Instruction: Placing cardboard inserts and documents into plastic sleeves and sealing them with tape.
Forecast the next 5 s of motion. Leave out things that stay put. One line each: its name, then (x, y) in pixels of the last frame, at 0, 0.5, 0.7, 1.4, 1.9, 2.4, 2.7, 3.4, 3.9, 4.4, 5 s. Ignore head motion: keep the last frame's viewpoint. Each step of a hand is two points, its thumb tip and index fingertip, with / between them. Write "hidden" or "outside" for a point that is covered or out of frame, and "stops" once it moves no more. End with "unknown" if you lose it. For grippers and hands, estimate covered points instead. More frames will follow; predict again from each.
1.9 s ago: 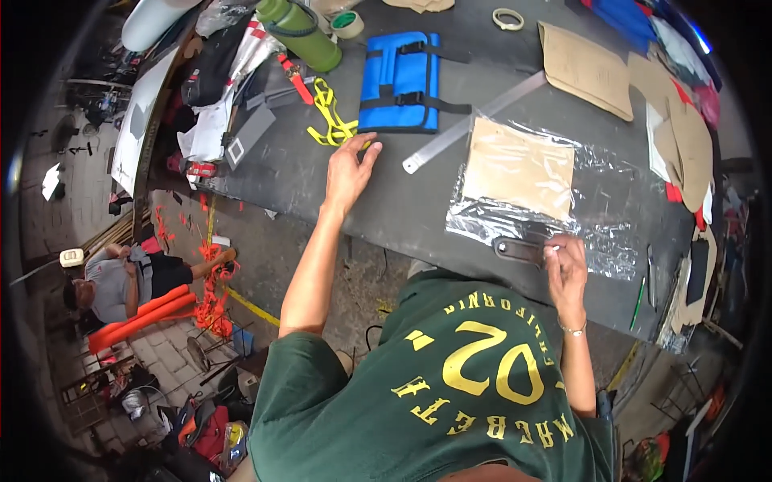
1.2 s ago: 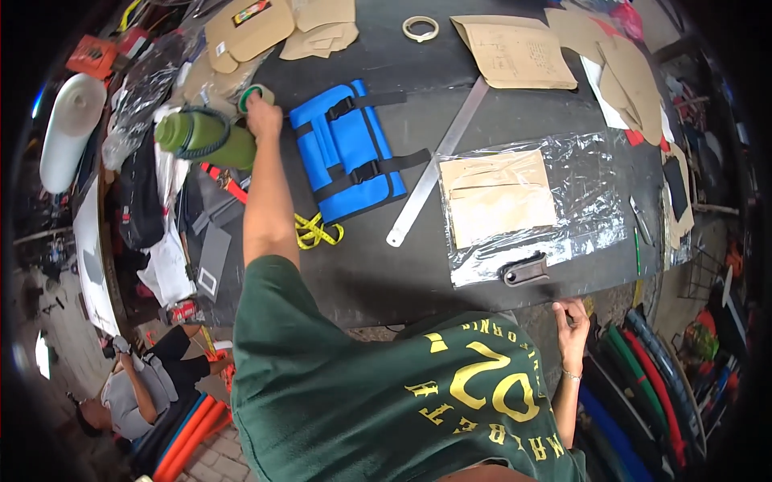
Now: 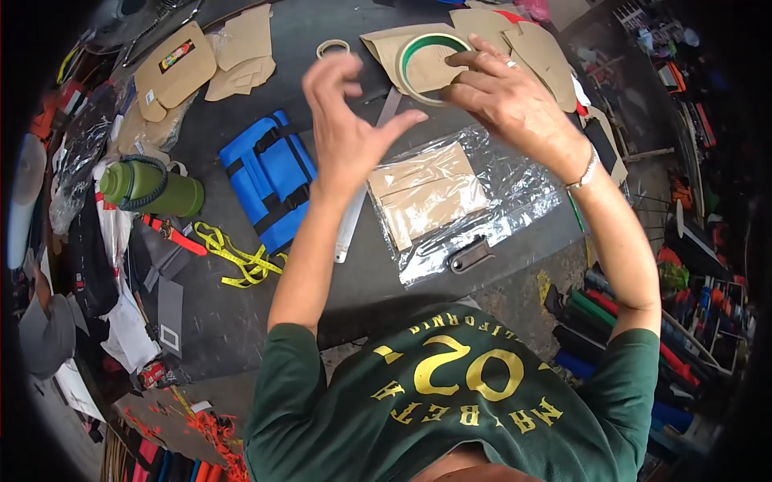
clear tape roll with green core: (434, 67) (467, 109) (494, 145) (548, 241) (543, 225) (568, 189) (567, 190) hidden hidden hidden hidden
left hand: (426, 117)/(371, 60) (420, 101)/(413, 74) (421, 95)/(420, 84) (451, 213)/(444, 210) (458, 215)/(450, 216) (427, 224)/(415, 228) (426, 227)/(410, 233) (411, 236)/(393, 237) (414, 235)/(400, 236) (467, 225)/(457, 209) (479, 242)/(453, 215)
right hand: (477, 105)/(458, 89) (499, 130)/(498, 118) (522, 158)/(526, 144) (531, 230)/(518, 214) (530, 214)/(524, 202) (559, 185)/(554, 175) (553, 191)/(544, 187) (540, 188)/(521, 195) (530, 190)/(516, 192) (528, 195)/(521, 194) (534, 198)/(528, 195)

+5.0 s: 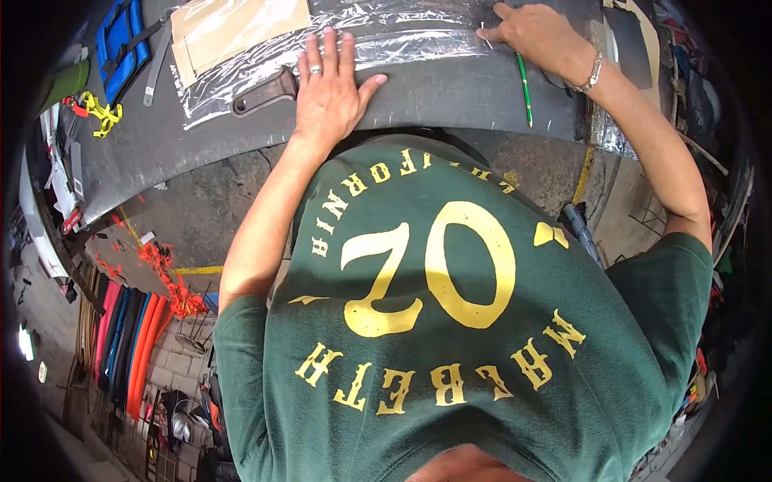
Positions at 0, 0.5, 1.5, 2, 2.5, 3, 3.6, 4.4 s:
clear tape roll with green core: hidden hidden (492, 28) (503, 36) (505, 40) (503, 38) (505, 36) hidden
utility knife with ribbed grip: hidden hidden (531, 61) (472, 81) (479, 72) (505, 115) (535, 102) (535, 102)
left hand: (391, 79)/(358, 34) (454, 21)/(454, 13) (481, 29)/(492, 23) (487, 36)/(489, 28) (489, 35)/(494, 27) (490, 29)/(494, 26) (490, 29)/(494, 25) (504, 27)/(506, 22)
right hand: (507, 43)/(499, 38) (493, 28)/(494, 13) (537, 81)/(553, 68) (468, 107)/(480, 100) (473, 91)/(479, 92) (498, 135)/(513, 126) (477, 47)/(496, 50) (472, 46)/(474, 43)

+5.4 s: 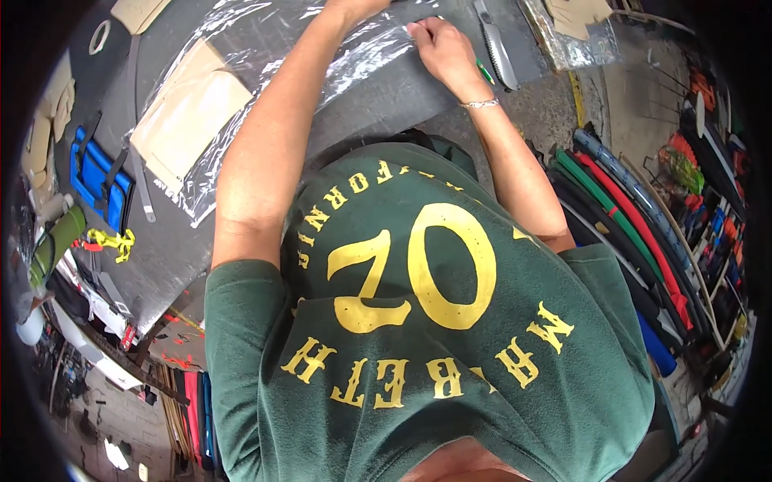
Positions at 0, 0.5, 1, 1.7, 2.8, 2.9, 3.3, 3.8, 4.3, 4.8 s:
clear tape roll with green core: hidden outside (129, 193) (212, 122) (207, 132) (207, 131) (249, 104) (349, 136) (346, 128) (334, 129)
dark flat metal weight: hidden (242, 184) (242, 184) (320, 109) (380, 75) (378, 75) (364, 92) stops
left hand: outside outside (165, 208)/(159, 195) (230, 154)/(223, 137) (226, 164)/(219, 146) (226, 164)/(220, 145) (243, 153)/(246, 127) (315, 158)/(310, 136) (312, 153)/(310, 136) (293, 153)/(295, 147)
right hand: (417, 27)/(425, 31) (413, 34)/(424, 20) (330, 105)/(317, 90) (351, 105)/(321, 85) (403, 84)/(383, 52) (404, 84)/(383, 52) (271, 70)/(264, 39) (383, 151)/(355, 119) (376, 158)/(356, 125) (368, 153)/(335, 125)

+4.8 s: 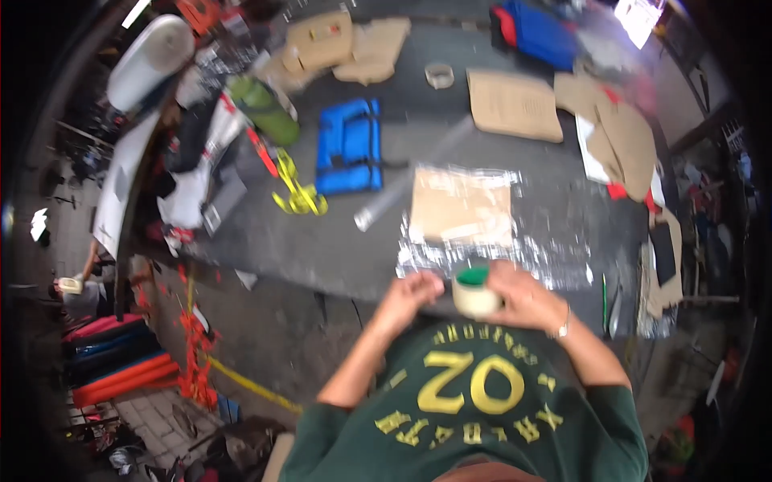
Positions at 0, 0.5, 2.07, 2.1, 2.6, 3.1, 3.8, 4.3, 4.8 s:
clear tape roll with green core: (478, 292) (529, 265) (498, 241) (499, 240) (490, 244) (495, 240) (495, 260) (495, 259) (500, 253)
left hand: (442, 285)/(442, 282) (411, 241)/(409, 242) (406, 259)/(396, 260) (407, 260)/(395, 260) (405, 264)/(391, 259) (472, 288)/(470, 262) (475, 296)/(470, 267) (467, 286)/(461, 263) (479, 256)/(488, 249)
right hand: (487, 317)/(487, 290) (528, 281)/(519, 254) (501, 273)/(498, 262) (502, 274)/(501, 263) (494, 269)/(496, 259) (502, 275)/(504, 270) (506, 273)/(498, 264) (510, 270)/(486, 249) (529, 264)/(527, 231)

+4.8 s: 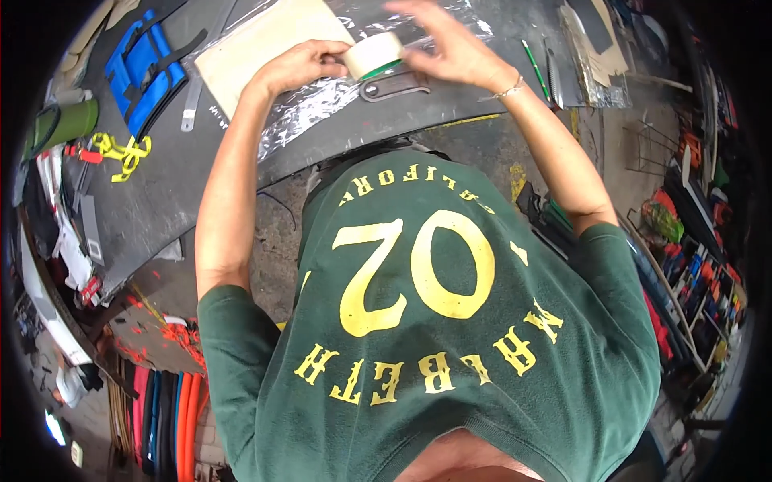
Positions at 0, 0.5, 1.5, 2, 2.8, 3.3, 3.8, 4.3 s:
clear tape roll with green core: (374, 57) (389, 52) (417, 42) (423, 36) (420, 10) (293, 20) (260, 54) (228, 171)
utility knife with ribbed grip: (554, 75) (562, 69) (437, 129) (410, 109) (378, 99) (368, 92) (409, 71) outside
left hand: (350, 73)/(359, 61) (361, 67)/(370, 58) (386, 53)/(393, 44) (389, 45)/(397, 39) (400, 29)/(396, 17) (307, 52)/(305, 43) (276, 85)/(276, 77) (257, 189)/(248, 179)
right hand: (421, 54)/(398, 14) (553, 68)/(564, 57) (432, 107)/(423, 92) (410, 87)/(403, 85) (371, 105)/(379, 72) (370, 105)/(374, 72) (390, 49)/(394, 53) outside

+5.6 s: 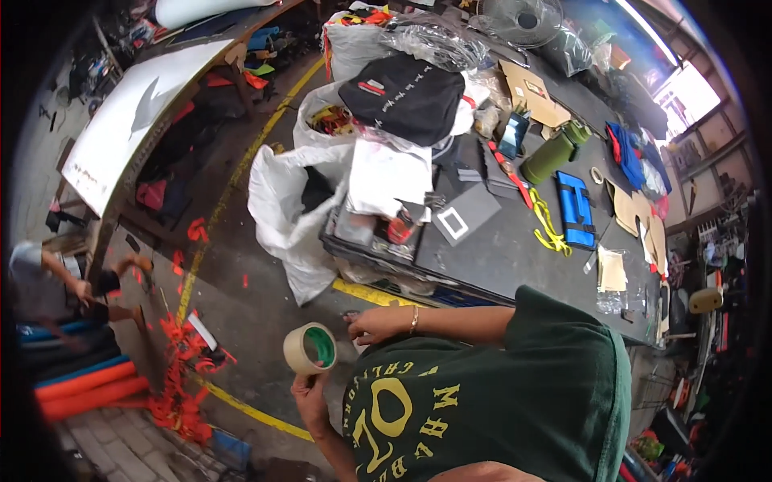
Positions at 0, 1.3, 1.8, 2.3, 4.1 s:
clear tape roll with green core: (310, 349) (290, 223) (322, 204) (352, 214) (502, 421)
left hand: (326, 370)/(322, 363) (285, 251)/(287, 243) (322, 236)/(322, 230) (350, 245)/(353, 238) (486, 427)/(486, 422)
right hand: (362, 344)/(359, 339) (649, 208)/(644, 215) (655, 202)/(648, 184) (617, 217)/(609, 203) unknown

